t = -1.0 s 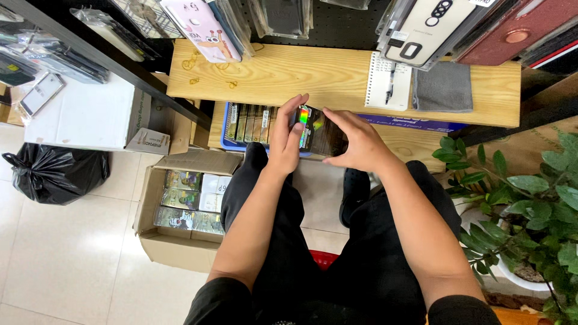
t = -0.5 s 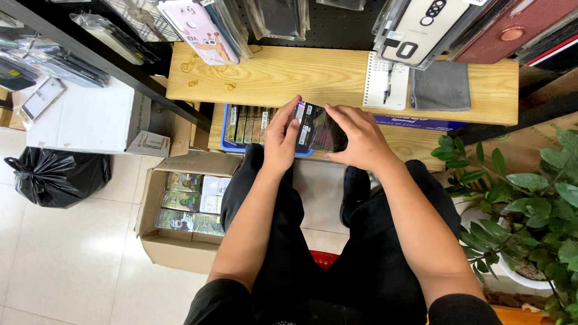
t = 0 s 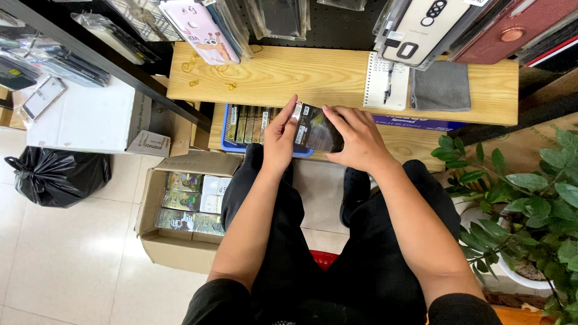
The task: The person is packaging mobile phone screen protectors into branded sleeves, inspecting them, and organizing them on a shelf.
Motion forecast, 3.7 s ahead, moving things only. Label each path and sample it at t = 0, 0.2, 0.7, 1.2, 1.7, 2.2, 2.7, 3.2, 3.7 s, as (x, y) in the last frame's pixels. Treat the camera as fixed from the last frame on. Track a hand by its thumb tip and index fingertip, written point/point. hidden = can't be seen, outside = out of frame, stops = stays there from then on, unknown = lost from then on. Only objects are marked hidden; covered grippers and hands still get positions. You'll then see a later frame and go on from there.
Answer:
stack of holographic screen protector sleeves: (319, 128) (318, 128) (316, 129) (313, 127) (322, 125) (326, 99) (328, 87) (321, 98) (320, 100)
left hand: (292, 122)/(295, 100) (292, 116)/(294, 97) (289, 114)/(289, 96) (287, 114)/(283, 95) (302, 125)/(305, 96) (312, 125)/(301, 108) (325, 131)/(308, 100) (312, 117)/(309, 98) (308, 110)/(305, 105)
right hand: (330, 151)/(323, 107) (328, 151)/(323, 107) (326, 151)/(320, 108) (324, 149)/(319, 107) (329, 146)/(328, 103) (335, 126)/(357, 87) (336, 142)/(355, 88) (344, 121)/(346, 98) (355, 111)/(360, 94)

